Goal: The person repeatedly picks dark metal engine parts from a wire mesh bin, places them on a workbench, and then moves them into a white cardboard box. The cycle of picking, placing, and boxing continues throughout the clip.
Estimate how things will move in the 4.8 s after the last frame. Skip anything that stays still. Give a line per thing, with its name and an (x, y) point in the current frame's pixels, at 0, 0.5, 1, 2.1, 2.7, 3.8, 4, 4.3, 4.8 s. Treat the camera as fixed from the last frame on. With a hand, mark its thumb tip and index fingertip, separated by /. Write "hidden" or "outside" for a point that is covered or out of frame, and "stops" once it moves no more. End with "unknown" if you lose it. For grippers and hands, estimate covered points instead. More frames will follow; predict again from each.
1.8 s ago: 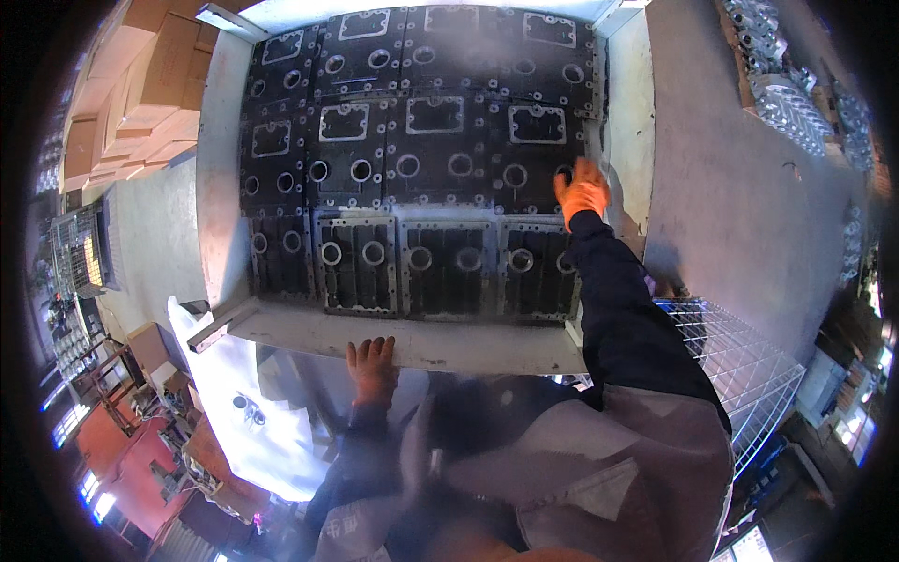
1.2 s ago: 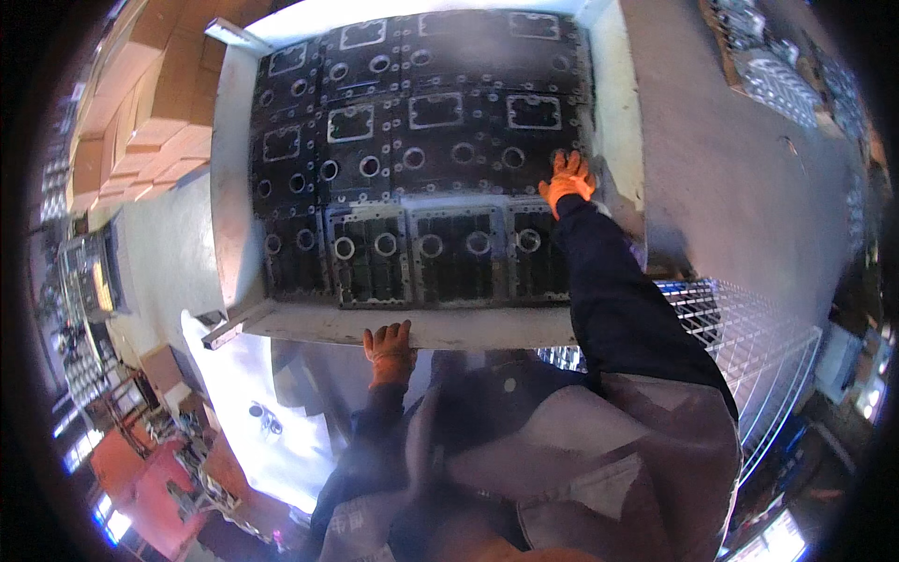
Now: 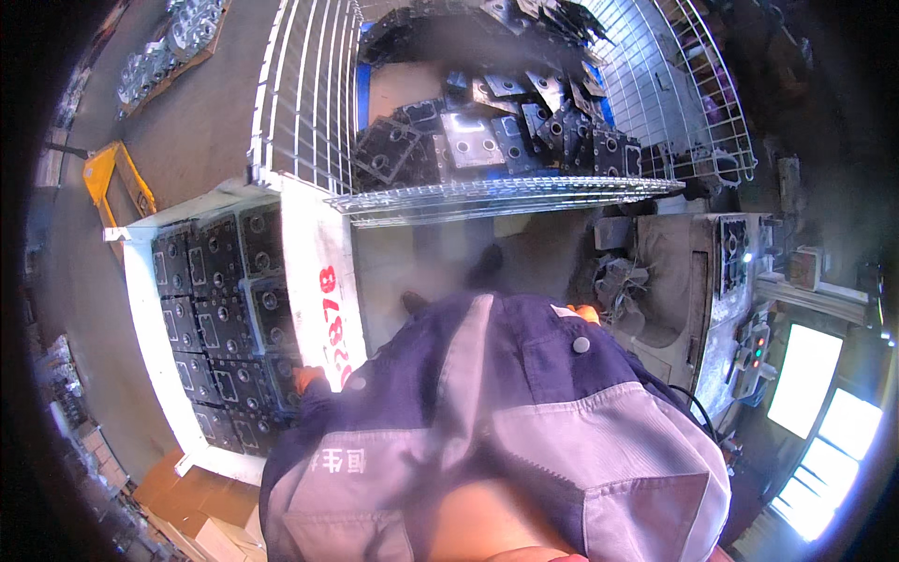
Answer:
dark metal cover plate with two holes: (471, 140) (471, 140) (462, 149) (558, 118) (628, 156) stops
dark metal cover plate with two holes: hidden (499, 88) (499, 88) (499, 88) (499, 88) (485, 121) (482, 140) (480, 144) (467, 135)
left hand: (311, 367)/(300, 368) (425, 171)/(407, 166) (455, 170)/(433, 168) (543, 114)/(536, 110) (605, 124)/(600, 111) (468, 139)/(470, 131) (469, 151)/(465, 149) (466, 150)/(459, 153) (452, 147)/(445, 150)
right hand: (568, 306)/(572, 315) (637, 196)/(639, 190) (626, 179)/(630, 183) (616, 174)/(618, 181) (622, 180)/(625, 191) stops

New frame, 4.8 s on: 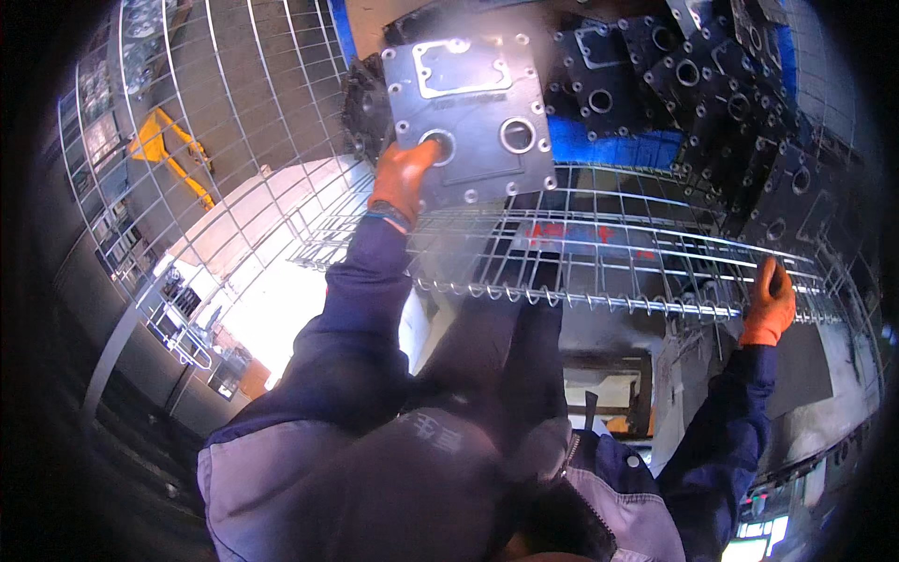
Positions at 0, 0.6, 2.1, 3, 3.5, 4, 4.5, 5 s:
dark metal cover plate with two holes: (468, 121) (367, 139) (464, 143) (611, 114) (429, 112) (368, 116) (373, 110) (373, 110)
left hand: (436, 154)/(433, 147) (345, 179)/(348, 175) (437, 169)/(422, 167) (559, 135)/(568, 123) (400, 155)/(402, 144) (355, 150)/(361, 152) (474, 112)/(475, 81) (513, 87)/(502, 67)

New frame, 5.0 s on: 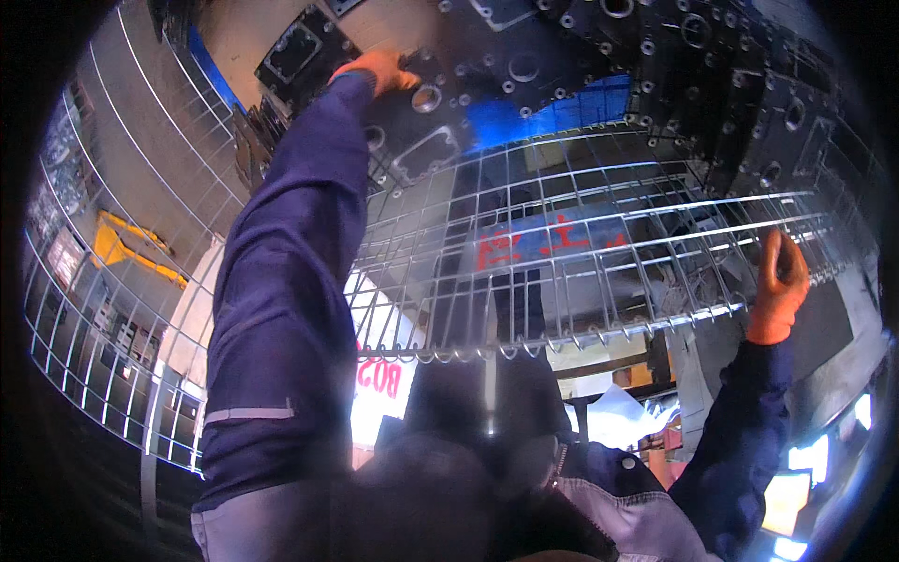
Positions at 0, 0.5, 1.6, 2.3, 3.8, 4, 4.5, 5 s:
dark metal cover plate with two holes: (412, 129) (501, 104) (263, 169) (263, 169) hidden hidden hidden hidden
dark metal cover plate with two holes: (523, 39) (523, 39) (523, 39) (517, 29) (804, 137) (832, 173) (838, 198) (838, 198)
dark metal cover plate with two holes: hidden hidden hidden hidden (812, 420) (812, 420) (812, 420) (781, 417)
left hand: (413, 82)/(396, 62) (484, 154)/(456, 134) (492, 136)/(474, 130) (507, 93)/(515, 81) (780, 57)/(755, 16) (814, 137)/(803, 85) (832, 406)/(848, 366) (791, 422)/(794, 395)
right hand: (773, 234)/(771, 231) (761, 220)/(757, 234) (769, 235)/(761, 256) (770, 240)/(763, 255) (748, 204)/(733, 210) (767, 222)/(752, 214) (771, 437)/(773, 432) (762, 420)/(754, 401)

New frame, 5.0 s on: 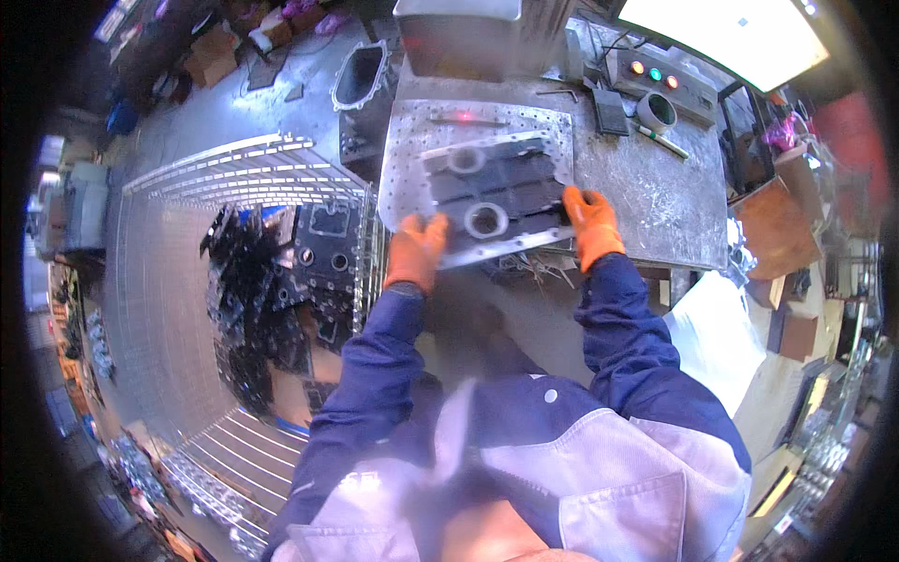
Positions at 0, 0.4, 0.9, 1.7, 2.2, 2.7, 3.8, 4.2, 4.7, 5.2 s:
dark metal cover plate with two holes: (324, 246) (324, 246) (322, 247) (340, 250) (289, 281) (416, 161) (459, 170) (452, 171) stops
dark metal cover plate with two holes: (494, 200) (635, 214) (644, 212) stops
left hand: (444, 216)/(428, 225) (605, 236)/(588, 236) (329, 275)/(324, 279) (305, 290)/(333, 287) (262, 321)/(277, 300) (354, 188)/(359, 167) (401, 191)/(389, 188) (395, 191)/(390, 192) stops
right hand: (570, 191)/(576, 198) (686, 270)/(698, 243) (586, 320)/(595, 316) (326, 214)/(330, 204) (353, 276)/(321, 256) (536, 193)/(499, 165) (511, 202)/(533, 177) (510, 208)/(522, 179) stops

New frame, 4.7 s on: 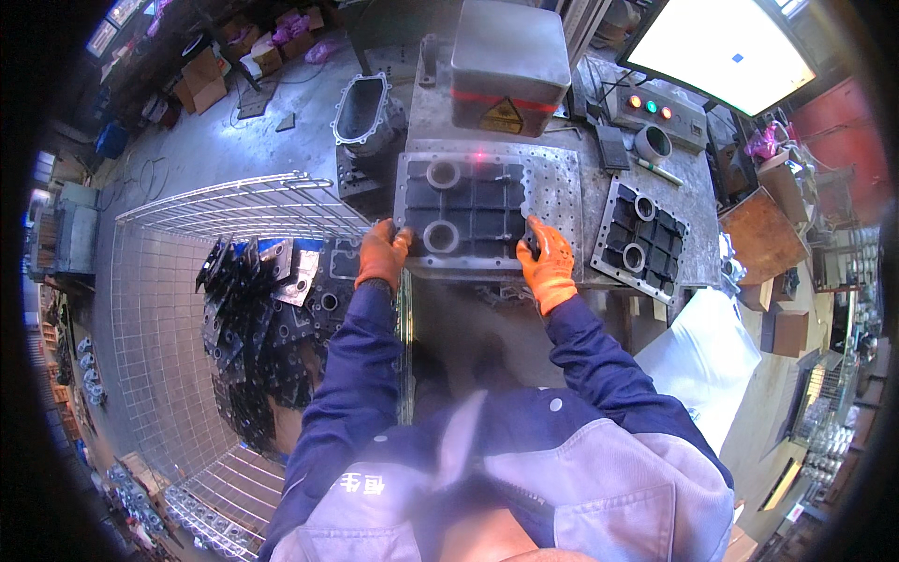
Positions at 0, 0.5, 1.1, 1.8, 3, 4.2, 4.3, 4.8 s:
dark metal cover plate with two holes: (641, 240) (641, 240) (641, 240) (647, 242) (588, 552) outside outside (554, 550)
left hand: (407, 231)/(403, 229) (406, 232)/(397, 230) (367, 299)/(355, 285) (622, 271)/(640, 265) (610, 549)/(604, 546) outside outside outside
right hand: (523, 244)/(530, 219) (526, 241)/(535, 216) (597, 172)/(602, 161) (607, 422)/(611, 420) (559, 535)/(566, 527) outside outside (538, 543)/(535, 538)

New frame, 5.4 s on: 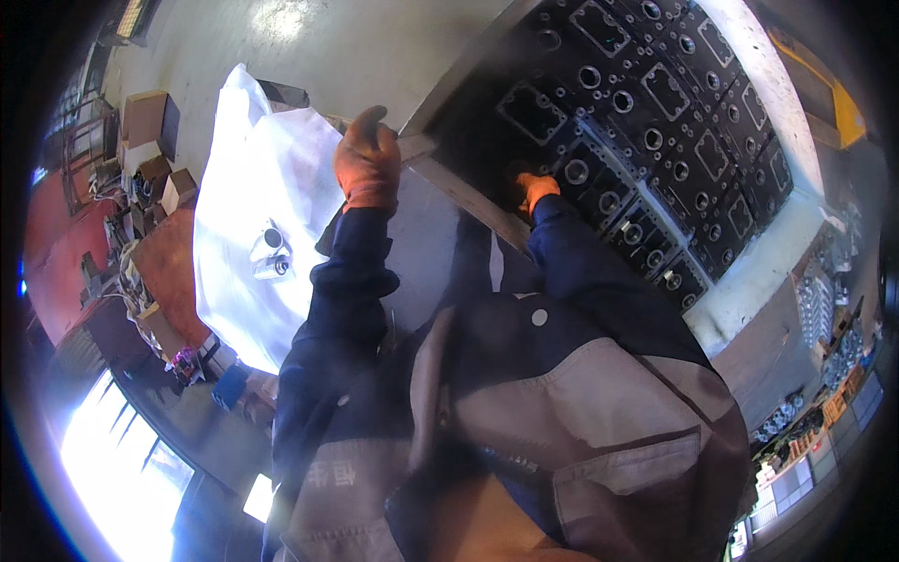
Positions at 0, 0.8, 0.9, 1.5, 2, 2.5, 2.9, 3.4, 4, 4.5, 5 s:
right hand: (513, 200)/(516, 178) (512, 187)/(518, 176) (515, 197)/(522, 179) (511, 179)/(516, 171) (517, 187)/(521, 176) (517, 192)/(520, 177) (515, 182)/(518, 180) (517, 175)/(518, 177) (508, 178)/(510, 174) (510, 164)/(534, 130) (482, 152)/(477, 111)

